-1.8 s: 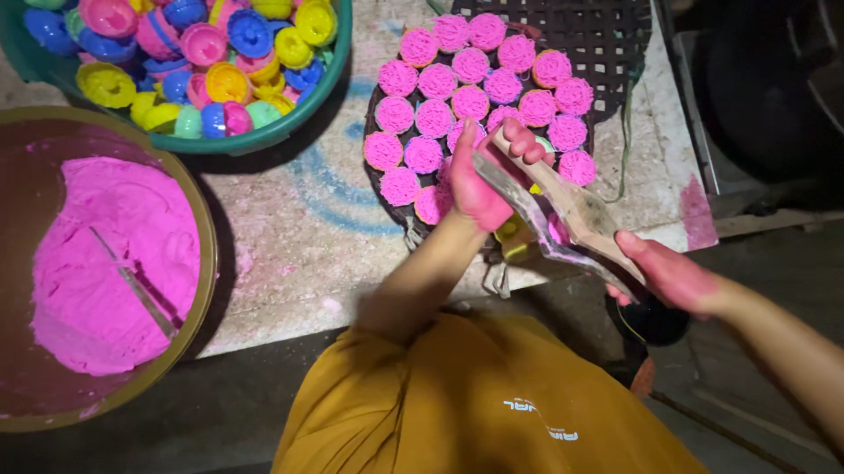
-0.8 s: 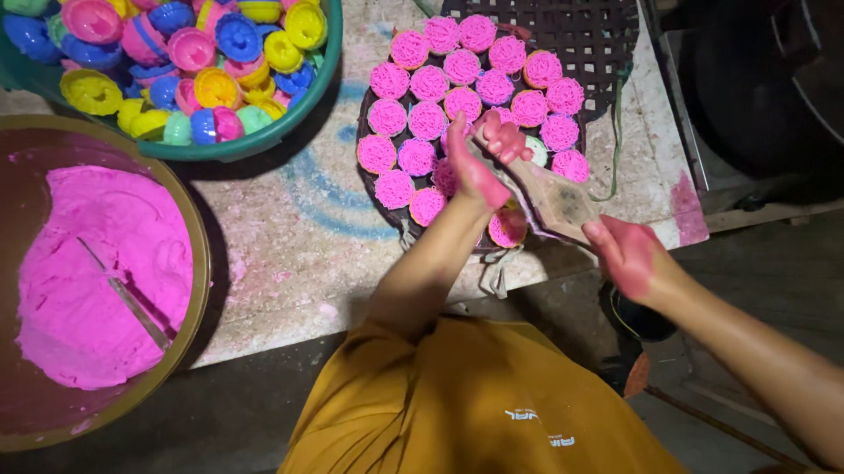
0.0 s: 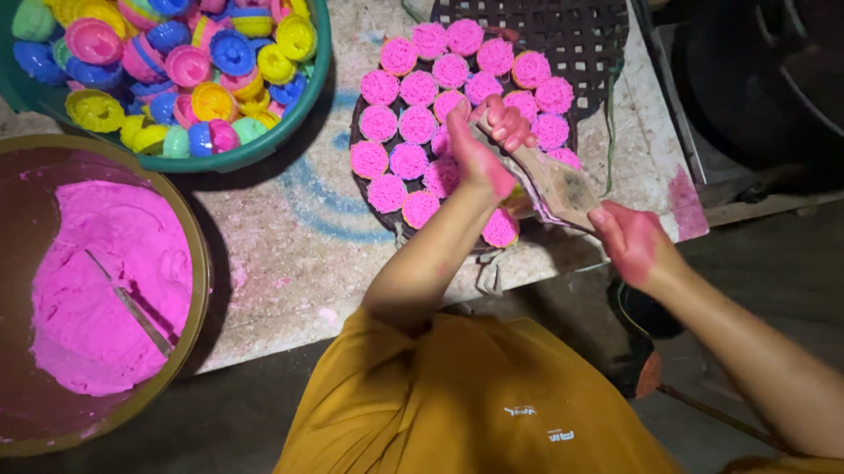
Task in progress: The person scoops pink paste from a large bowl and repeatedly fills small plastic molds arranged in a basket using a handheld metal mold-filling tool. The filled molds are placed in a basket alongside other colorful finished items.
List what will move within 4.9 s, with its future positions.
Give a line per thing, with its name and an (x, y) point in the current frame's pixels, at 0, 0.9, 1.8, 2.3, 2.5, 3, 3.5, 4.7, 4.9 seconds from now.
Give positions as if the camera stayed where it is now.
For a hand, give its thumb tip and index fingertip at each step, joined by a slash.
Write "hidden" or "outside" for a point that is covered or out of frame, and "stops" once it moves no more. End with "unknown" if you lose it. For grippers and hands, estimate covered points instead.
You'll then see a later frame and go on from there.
wooden hand press with brass nozzle: (551, 190) (553, 301) outside outside outside outside outside outside outside
metal spreading knife: (129, 303) (129, 303) (129, 303) (70, 254) (43, 231) (48, 259) (54, 290) outside outside
left hand: (467, 97)/(495, 121) (500, 306)/(521, 280) outside outside outside outside outside outside outside
right hand: (599, 211)/(605, 235) (592, 326)/(597, 282) outside outside outside outside outside outside outside

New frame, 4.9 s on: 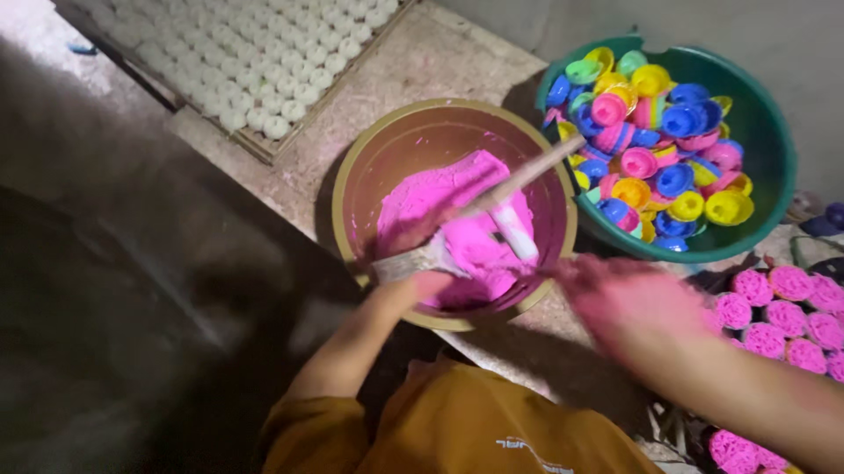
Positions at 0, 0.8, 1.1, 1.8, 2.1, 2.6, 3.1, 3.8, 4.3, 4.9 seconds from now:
wooden hand press with brass nozzle: (455, 237) (454, 230) (461, 237) (445, 221) (448, 184) (451, 183) (353, 147) (362, 151) stops
metal spreading knife: (514, 269) (537, 263) (504, 266) (492, 252) (477, 194) (492, 212) (466, 206) (513, 245) stops
left hand: (465, 251)/(462, 212) (468, 236)/(468, 184) (477, 238)/(471, 198) (450, 228)/(444, 190) (451, 205)/(424, 169) (462, 192)/(432, 142) (380, 156)/(337, 129) (380, 158)/(346, 132) (382, 163)/(343, 131) (388, 159)/(349, 131)
right hand: (588, 304)/(559, 269) (631, 312)/(591, 269) (559, 286)/(529, 252) (553, 274)/(531, 247) (518, 242)/(515, 213) (519, 249)/(515, 226) (468, 212)/(458, 194) (380, 226)/(367, 198) (382, 243)/(370, 210) (434, 252)/(436, 250)

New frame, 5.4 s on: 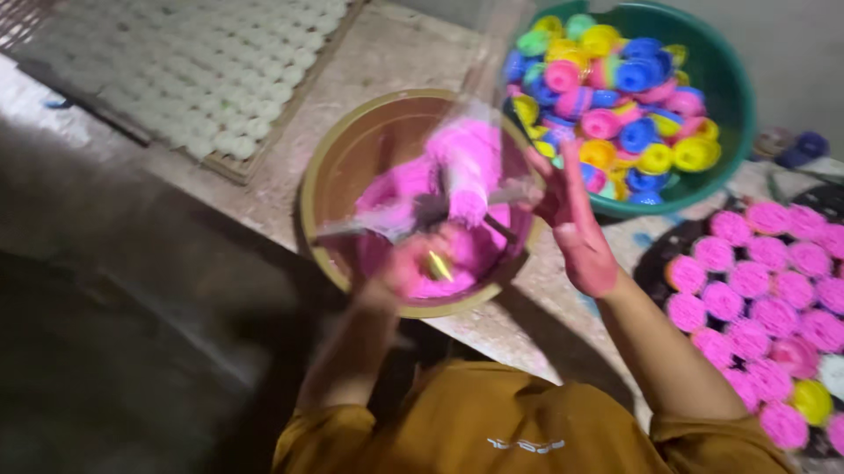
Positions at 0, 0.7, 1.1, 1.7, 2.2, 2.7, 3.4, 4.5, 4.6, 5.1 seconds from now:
wooden hand press with brass nozzle: (442, 191) outside outside outside outside outside outside outside outside outside
left hand: (442, 234)/(435, 202) outside outside outside outside outside outside outside outside outside
right hand: (550, 241)/(553, 153) outside outside outside outside outside outside outside outside outside

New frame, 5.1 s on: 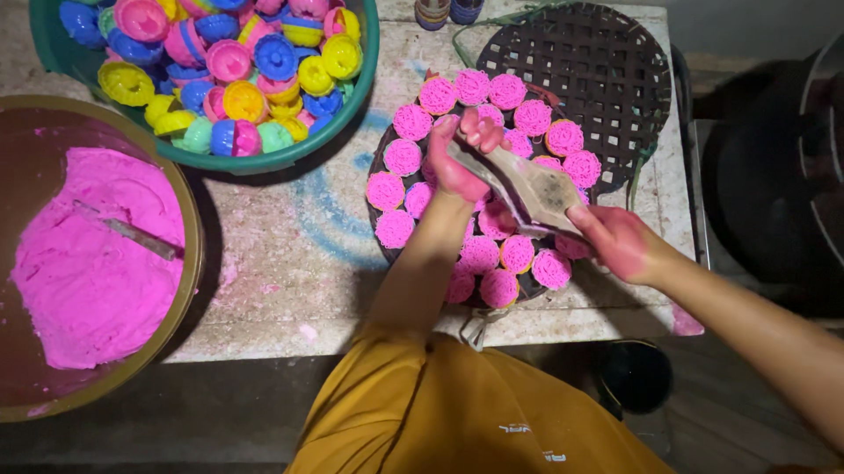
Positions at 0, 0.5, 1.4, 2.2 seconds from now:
wooden hand press with brass nozzle: (538, 198) (540, 198) (544, 190) (615, 139)
left hand: (449, 118)/(462, 133) (455, 115)/(465, 130) (459, 107)/(486, 120) (384, 331)/(369, 292)
right hand: (575, 212)/(577, 241) (575, 212)/(579, 240) (586, 209)/(580, 229) (617, 169)/(649, 168)

